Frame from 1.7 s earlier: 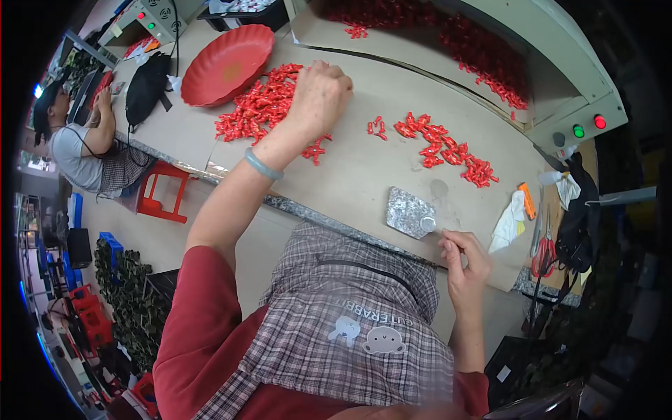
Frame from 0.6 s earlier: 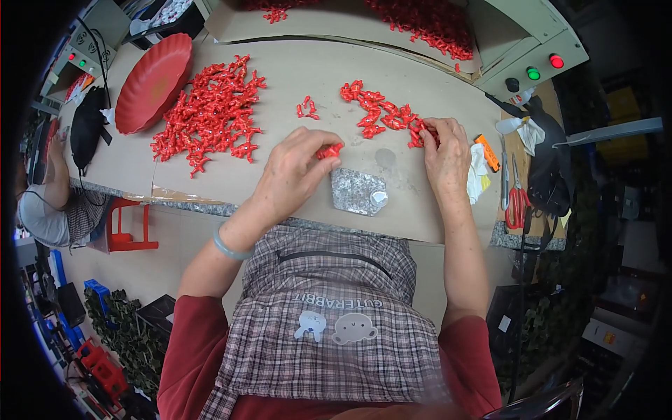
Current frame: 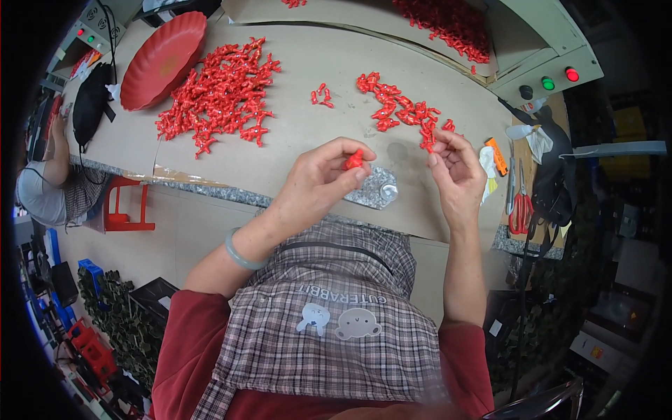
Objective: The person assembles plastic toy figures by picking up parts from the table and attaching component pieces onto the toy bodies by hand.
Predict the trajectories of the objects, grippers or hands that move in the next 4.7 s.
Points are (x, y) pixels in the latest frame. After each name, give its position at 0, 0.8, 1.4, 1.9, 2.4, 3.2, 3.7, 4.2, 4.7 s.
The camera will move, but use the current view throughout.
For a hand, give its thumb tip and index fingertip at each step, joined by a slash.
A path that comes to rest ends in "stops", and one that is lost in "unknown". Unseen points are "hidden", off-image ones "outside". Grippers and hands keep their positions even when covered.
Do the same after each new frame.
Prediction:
red plastic toy figure body: (355, 161) (368, 182) (362, 185) (363, 190) (366, 192) (370, 202) (374, 210) (377, 214) (376, 233)
small red plastic toy limb: (429, 148) (394, 189) (400, 194) (412, 202) (407, 200) (389, 212) (387, 212) (385, 214) hidden
left hand: (363, 171)/(368, 160) (379, 196)/(381, 183) (360, 192)/(372, 180) (361, 198)/(373, 185) (366, 202)/(377, 191) (387, 218)/(384, 211) (378, 217)/(379, 205) (374, 218)/(380, 209) (368, 230)/(377, 223)
right hand: (431, 154)/(435, 133) (398, 192)/(396, 182) (405, 195)/(404, 192) (420, 198)/(408, 200) (415, 197)/(405, 197) (396, 211)/(386, 208) (391, 214)/(388, 205) (390, 215)/(386, 211) (381, 226)/(383, 224)

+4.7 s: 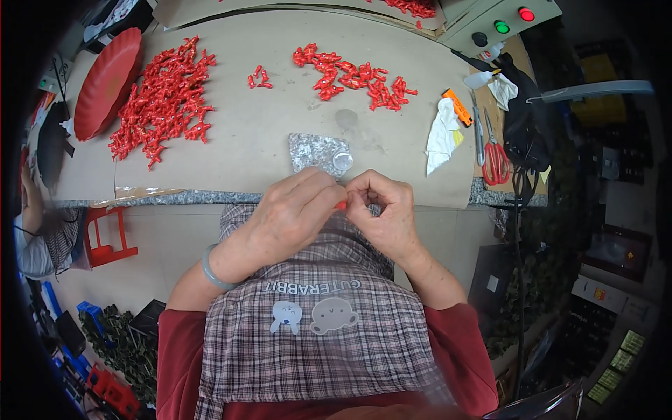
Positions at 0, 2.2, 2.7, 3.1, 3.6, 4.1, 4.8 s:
red plastic toy figure body: (340, 205) (322, 175) (318, 159) (317, 163) (318, 165) (320, 165) (326, 165)
small red plastic toy limb: hidden (352, 179) (368, 164) (360, 159) stops
left hand: (332, 203)/(338, 194) (339, 181)/(340, 170) (314, 166)/(332, 154) (314, 170)/(329, 156) (316, 170)/(330, 158) (319, 174)/(331, 158) (323, 174)/(333, 154)
right hand: (346, 197)/(348, 195) (349, 184)/(352, 169) (369, 168)/(369, 159) (370, 161)/(366, 153) (370, 162)/(362, 155) (374, 164)/(366, 155) (373, 168)/(367, 155)

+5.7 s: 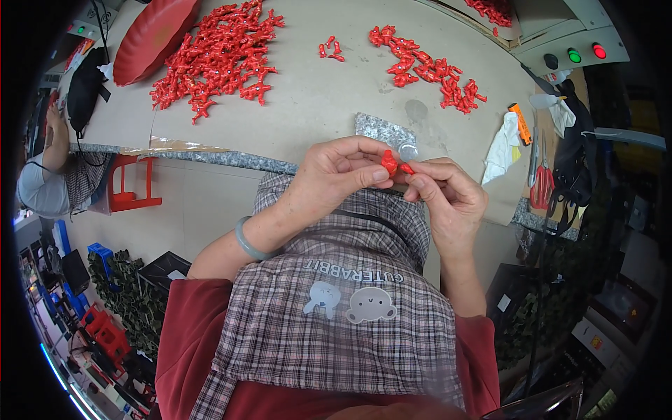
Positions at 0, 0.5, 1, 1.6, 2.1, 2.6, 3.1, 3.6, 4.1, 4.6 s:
red plastic toy figure body: (388, 163) (384, 153) (383, 156) (382, 162) (386, 164) (385, 172) (380, 171) (380, 183) (380, 190) (381, 191)
small red plastic toy limb: (406, 168) (412, 168) (410, 169) (397, 165) (395, 167) (392, 173) (389, 179) (388, 192) (388, 198) (387, 198)
left hand: (382, 169)/(391, 151) (382, 166)/(396, 150) (380, 167)/(394, 144) (381, 169)/(399, 149) (380, 170)/(400, 148) (375, 178)/(397, 154) (372, 171)/(387, 156) (373, 186)/(393, 169) (376, 193)/(392, 178) (377, 192)/(391, 178)
right hand: (412, 177)/(411, 162) (417, 177)/(415, 164) (415, 178)/(414, 163) (398, 176)/(405, 163) (395, 175)/(402, 162) (388, 183)/(396, 172) (388, 184)/(394, 170) (387, 192)/(393, 184) (383, 198)/(390, 191) (382, 198)/(390, 191)

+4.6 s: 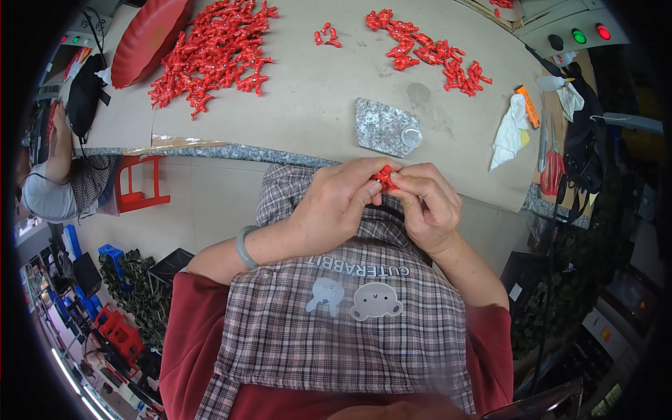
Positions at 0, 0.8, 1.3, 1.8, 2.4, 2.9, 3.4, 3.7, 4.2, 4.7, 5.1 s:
red plastic toy figure body: (384, 177) (382, 172) (379, 159) (377, 156) (381, 148) (375, 154) (375, 157) (370, 156) (322, 128) (337, 128) (343, 128)
small red plastic toy limb: (392, 185) (391, 179) (391, 154) (388, 150) (395, 156) (391, 160) hidden hidden hidden hidden hidden
small red plastic toy limb: (333, 34) (333, 34) (333, 34) (333, 34) (333, 34) (333, 34) (333, 34) (333, 34) (335, 40) (373, 77) (413, 123)
left hand: (380, 179)/(395, 164) (376, 176)/(393, 162) (375, 156)/(396, 156) (372, 150)/(396, 150) (378, 161)/(394, 133) (369, 155)/(388, 128) (361, 157)/(383, 126) (362, 159)/(378, 130) (321, 138)/(325, 114) (334, 140)/(333, 113) (348, 142)/(356, 113)
right hand: (387, 185)/(394, 177) (387, 179)/(394, 171) (397, 153)/(394, 152) (396, 145)/(392, 151) (395, 162)/(394, 148) (383, 168)/(388, 148) (382, 166)/(382, 153) (382, 164)/(382, 150) (349, 47)/(343, 36) (365, 48)/(360, 46) (420, 112)/(411, 105)

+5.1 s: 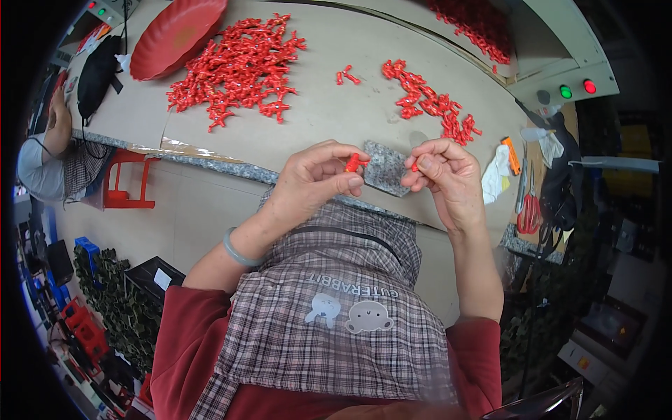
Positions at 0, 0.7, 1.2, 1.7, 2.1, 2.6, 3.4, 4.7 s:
red plastic toy figure body: (354, 164) (372, 193) (368, 194) (377, 186) (375, 185) (377, 187) (385, 185) (388, 202)
small red plastic toy limb: (416, 167) (397, 192) (394, 198) (423, 184) (418, 181) (415, 182) (419, 189) (399, 210)
left hand: (358, 177)/(367, 152) (386, 205)/(385, 198) (386, 203)/(381, 199) (377, 191)/(392, 177) (376, 193)/(383, 183) (377, 196)/(391, 185) (382, 194)/(393, 178) (382, 208)/(396, 190)
right hand: (422, 158)/(414, 151) (405, 193)/(405, 181) (396, 199)/(399, 187) (425, 186)/(424, 181) (423, 183)/(423, 177) (423, 185)/(421, 177) (424, 193)/(423, 181) (399, 211)/(401, 205)

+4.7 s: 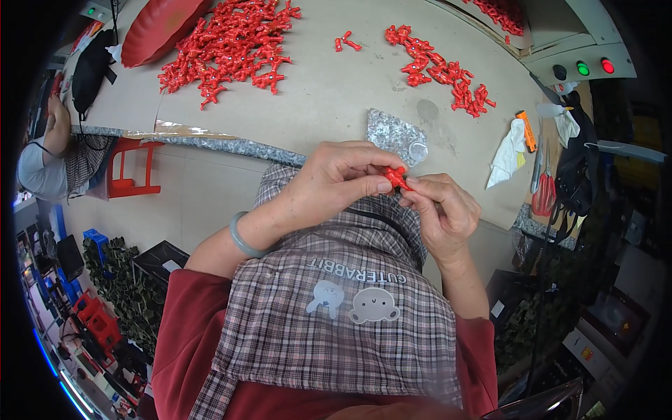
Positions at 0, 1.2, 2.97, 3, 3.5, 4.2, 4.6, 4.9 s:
red plastic toy figure body: (394, 176) (394, 184) (388, 175) (388, 176) (386, 180) (385, 174) (388, 167) (388, 163)
left hand: (388, 183)/(402, 164) (388, 190)/(402, 171) (382, 180)/(394, 163) (382, 180)/(394, 164) (380, 184)/(393, 167) (380, 180)/(391, 165) (381, 179)/(388, 137) (379, 180)/(389, 139)
right hand: (406, 187)/(409, 180) (399, 189)/(408, 184) (394, 183)/(408, 174) (394, 183)/(407, 175) (390, 186)/(403, 183) (389, 180)/(403, 178) (395, 179)/(406, 174) (397, 175)/(407, 170)

